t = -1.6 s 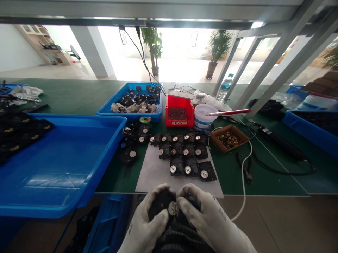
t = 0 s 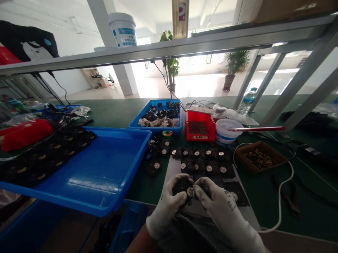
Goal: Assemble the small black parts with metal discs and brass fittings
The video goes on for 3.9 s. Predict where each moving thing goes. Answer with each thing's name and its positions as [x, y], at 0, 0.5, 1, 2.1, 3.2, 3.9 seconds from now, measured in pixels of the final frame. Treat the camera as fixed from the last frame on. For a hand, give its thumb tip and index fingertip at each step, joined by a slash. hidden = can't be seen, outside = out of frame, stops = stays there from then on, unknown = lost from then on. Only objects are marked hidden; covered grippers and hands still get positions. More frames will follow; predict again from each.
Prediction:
white power cable: [287, 181] [284, 180] [284, 180] [284, 180] [287, 178] [278, 185]

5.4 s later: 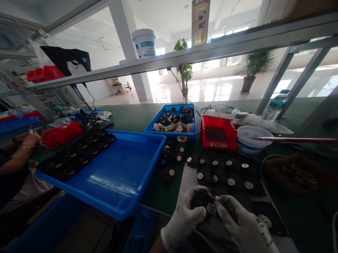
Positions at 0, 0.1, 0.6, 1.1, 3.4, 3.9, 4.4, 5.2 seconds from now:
white power cable: [334, 221] [334, 221] hidden hidden hidden hidden hidden outside
black and blue test connector: [224, 212] [224, 211] [225, 212] hidden hidden hidden hidden [242, 230]
right hand: [220, 212]/[214, 204] [219, 210]/[215, 203] [218, 204]/[216, 205] unknown

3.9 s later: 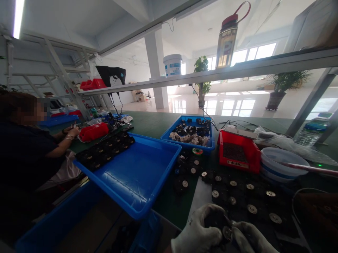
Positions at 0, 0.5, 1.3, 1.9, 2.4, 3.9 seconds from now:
black and blue test connector: hidden hidden outside [244, 246] [241, 242] [238, 241]
left hand: [222, 239]/[228, 216] [221, 238]/[227, 215] [224, 233]/[225, 211] [225, 236]/[228, 215] [227, 235]/[229, 214] [226, 232]/[225, 214]

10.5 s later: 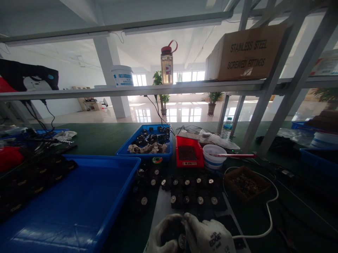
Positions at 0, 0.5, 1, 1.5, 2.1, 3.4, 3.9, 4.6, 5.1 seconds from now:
black plastic housing with metal disc: [175, 233] [174, 234] [175, 234] [175, 234] [173, 232] [173, 232] [173, 232] [175, 228] outside
white power cable: [271, 201] [270, 201] [270, 201] [271, 201] [257, 214] [255, 212] [256, 211] [278, 212] [278, 212]
black and blue test connector: hidden hidden hidden hidden [201, 245] [194, 237] [193, 236] [239, 190] hidden
left hand: [178, 242]/[181, 219] [178, 242]/[183, 219] [178, 242]/[181, 219] [178, 241]/[182, 219] [179, 236]/[180, 214] [178, 235]/[180, 214] [180, 235]/[179, 214] [171, 225]/[175, 207] outside/[187, 251]
right hand: [188, 222]/[186, 215] [188, 222]/[186, 215] [191, 222]/[186, 216] [188, 223]/[186, 216] [194, 242]/[191, 237] [187, 229]/[185, 233] [186, 229]/[184, 233] [236, 192]/[234, 181] outside

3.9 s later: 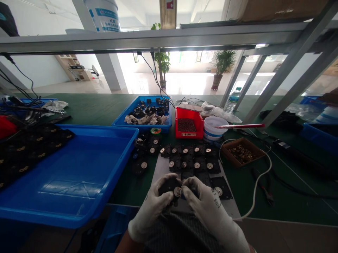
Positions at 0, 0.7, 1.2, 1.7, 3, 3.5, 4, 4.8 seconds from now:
black plastic housing with metal disc: [171, 188] [173, 186] [178, 225] [184, 246] [178, 232] [165, 216] [157, 211] [144, 202]
white power cable: [264, 174] [288, 175] stops
black and blue test connector: [189, 191] [236, 157] hidden hidden hidden hidden hidden hidden
small black motor insert: hidden hidden hidden hidden hidden [176, 189] [161, 185] [169, 181]
left hand: [177, 191]/[177, 176] [170, 184]/[173, 170] [171, 219]/[183, 202] outside/[175, 229] [166, 204]/[191, 215] [165, 211]/[170, 197] unknown
right hand: [183, 186]/[181, 189] [233, 158]/[233, 150] outside/[182, 221] [182, 251]/outside [182, 240]/[193, 241] [183, 186]/[182, 193] [161, 177]/[169, 186] [180, 205]/[180, 202]

